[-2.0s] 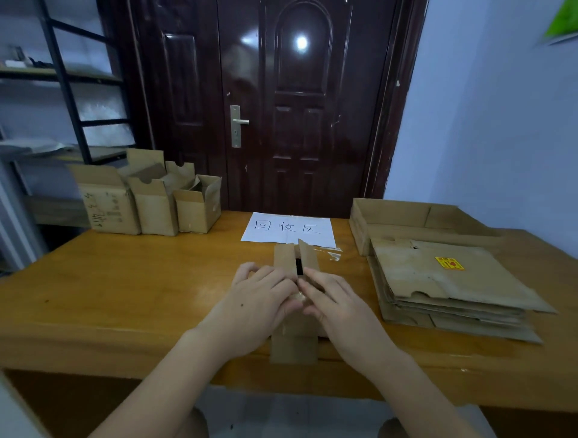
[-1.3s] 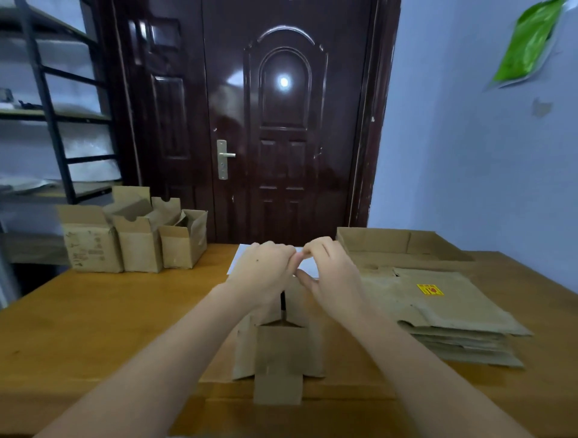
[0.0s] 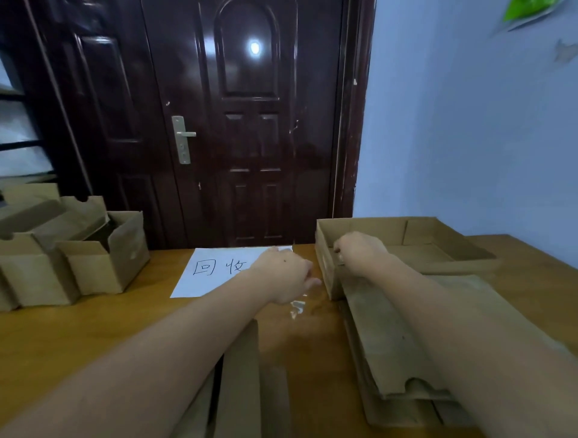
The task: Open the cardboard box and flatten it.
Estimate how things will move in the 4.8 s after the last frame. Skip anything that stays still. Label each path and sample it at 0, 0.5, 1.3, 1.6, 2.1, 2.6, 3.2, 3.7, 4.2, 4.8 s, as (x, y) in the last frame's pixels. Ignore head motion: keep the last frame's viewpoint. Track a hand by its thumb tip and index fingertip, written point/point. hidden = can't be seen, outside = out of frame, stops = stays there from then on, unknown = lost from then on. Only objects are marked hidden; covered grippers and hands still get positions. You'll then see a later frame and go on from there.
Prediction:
small cardboard box with black scribble: (230, 393) (230, 393) (233, 401) (239, 402) (246, 363) (254, 360) (254, 349) (233, 349) (229, 339) (240, 369)
left hand: (319, 278)/(302, 275) (263, 276)/(258, 252) (218, 432)/(220, 392) (216, 414)/(230, 350) (166, 411)/(171, 382) (196, 402)/(197, 350) (204, 376)/(211, 361) (158, 350)/(146, 324) (155, 346)/(156, 304) (198, 437)/(175, 339)
right hand: (346, 260)/(338, 253) (282, 269)/(277, 239) outside/(205, 383) (222, 432)/(214, 367) (276, 364)/(280, 311) (239, 432)/(269, 354) (272, 376)/(278, 368) (269, 355)/(279, 319) (266, 362)/(277, 300) (266, 437)/(263, 332)

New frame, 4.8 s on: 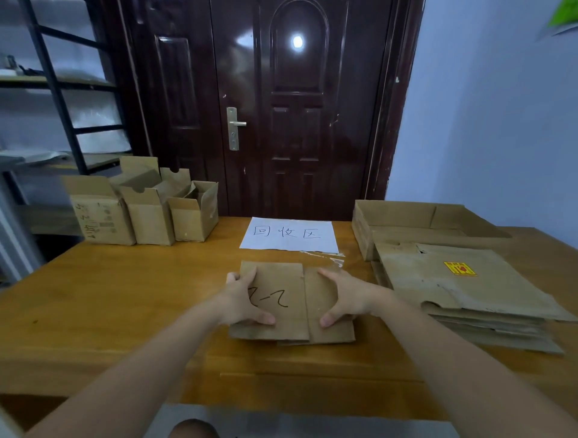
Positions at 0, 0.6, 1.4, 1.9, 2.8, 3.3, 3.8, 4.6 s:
small cardboard box with black scribble: (292, 303) (292, 312) (291, 307) (290, 306) (420, 260) (425, 289) (414, 291) (412, 274)
left hand: (277, 321)/(254, 267) (279, 325)/(261, 284) (278, 324)/(261, 286) (280, 323)/(262, 289) (438, 271)/(399, 235) (447, 298)/(400, 278) (441, 294)/(429, 271) (423, 285)/(410, 263)
right hand: (321, 328)/(316, 270) (321, 325)/(315, 276) (319, 324)/(317, 274) (319, 324)/(323, 272) (483, 277)/(483, 227) (490, 305)/(479, 279) (458, 306)/(460, 274) (427, 283)/(420, 254)

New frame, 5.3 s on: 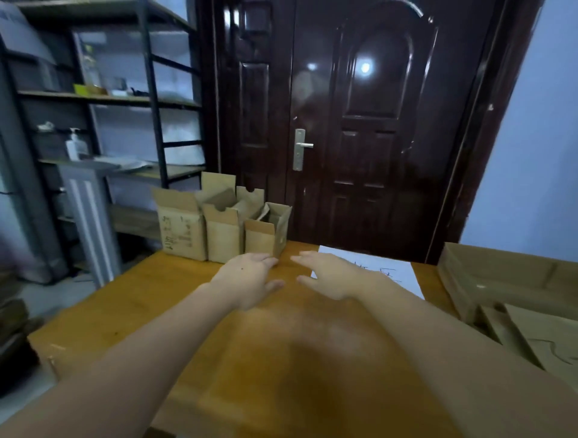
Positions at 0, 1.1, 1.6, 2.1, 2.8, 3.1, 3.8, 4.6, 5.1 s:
small cardboard box with taped bottom: (268, 232) (309, 288) (357, 317) (348, 317) (358, 318) (361, 321) (356, 317) (358, 319) (359, 327)
left hand: (284, 280)/(276, 255) (307, 312)/(318, 264) (398, 331)/(385, 288) (336, 344)/(299, 275) (341, 354)/(319, 315) (333, 334)/(336, 266) (336, 332)/(322, 307) (341, 297)/(335, 274) (354, 337)/(338, 284)
right hand: (298, 275)/(292, 252) (347, 281)/(333, 281) (405, 325)/(412, 274) (388, 372)/(397, 315) (383, 350)/(396, 310) (397, 338)/(418, 281) (392, 346)/(401, 320) (415, 301)/(402, 284) (406, 344)/(389, 287)

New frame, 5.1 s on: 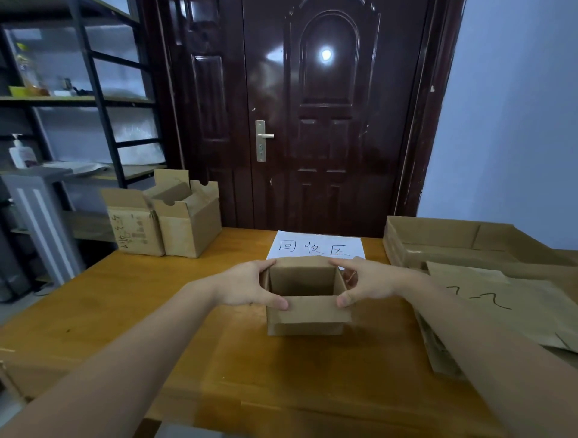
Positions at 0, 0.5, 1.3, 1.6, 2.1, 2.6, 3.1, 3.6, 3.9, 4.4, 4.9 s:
small cardboard box with taped bottom: (305, 298) (307, 301) (306, 281) (319, 241) (314, 302) (314, 306) (316, 316) (322, 317) stops
left hand: (289, 304)/(281, 261) (299, 311)/(283, 267) (293, 252)/(266, 257) (292, 237)/(282, 226) (287, 260)/(275, 305) (297, 287)/(286, 267) (301, 331)/(304, 295) (315, 357)/(312, 298) (316, 348)/(311, 296) (316, 335)/(310, 296) (316, 330)/(310, 298)
right hand: (331, 303)/(327, 258) (328, 303)/(328, 266) (318, 334)/(346, 253) (345, 249)/(366, 233) (343, 261)/(344, 278) (336, 276)/(353, 268) (320, 334)/(327, 275) (326, 352)/(331, 296) (331, 341)/(333, 296) (329, 341)/(333, 295) (331, 331)/(333, 297)

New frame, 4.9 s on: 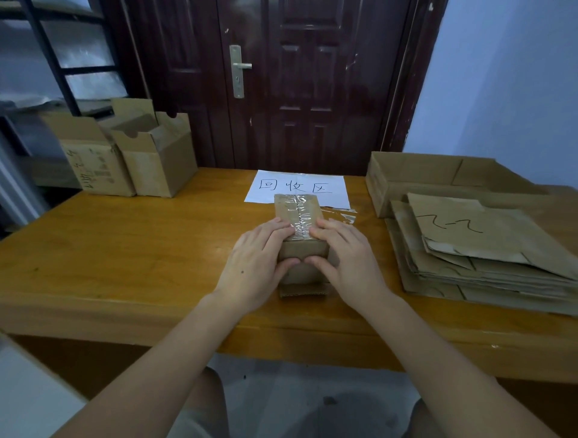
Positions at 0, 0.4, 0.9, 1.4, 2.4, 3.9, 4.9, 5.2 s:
left hand: (295, 257)/(289, 228) (297, 256)/(289, 229) (300, 264)/(288, 228) (300, 261)/(287, 228) (302, 255)/(287, 230) (289, 254)/(291, 258) (288, 256)/(293, 255) (292, 253)/(293, 241)
right hand: (310, 258)/(312, 227) (311, 256)/(312, 228) (310, 272)/(312, 226) (308, 267)/(313, 228) (309, 263)/(312, 228) (306, 262)/(306, 258) (310, 264)/(309, 249) (315, 249)/(309, 231)

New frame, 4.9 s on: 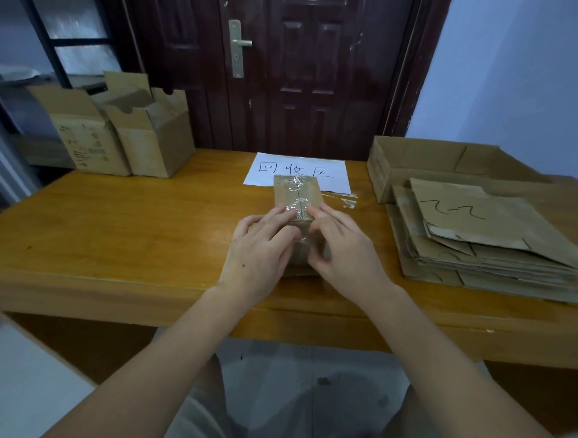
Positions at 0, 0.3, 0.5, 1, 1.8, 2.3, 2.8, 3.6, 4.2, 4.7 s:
small cardboard box with taped bottom: (301, 223) (300, 224) (299, 224) (298, 224) (303, 222) (308, 233) (305, 240) (311, 256) stops
left hand: (288, 238)/(293, 237) (292, 235)/(294, 224) (286, 228)/(294, 223) (284, 218)/(291, 206) (298, 248)/(294, 207) (319, 247)/(293, 217) (275, 221)/(276, 184) (301, 198)/(300, 177) (298, 187)/(290, 195) (303, 196)/(292, 200)
right hand: (310, 247)/(309, 232) (316, 231)/(310, 214) (316, 229)/(312, 216) (318, 217)/(313, 207) (305, 238)/(309, 212) (332, 216)/(329, 192) (306, 236)/(305, 222) (313, 191)/(307, 182) (315, 193)/(303, 185) (317, 197)/(307, 185)

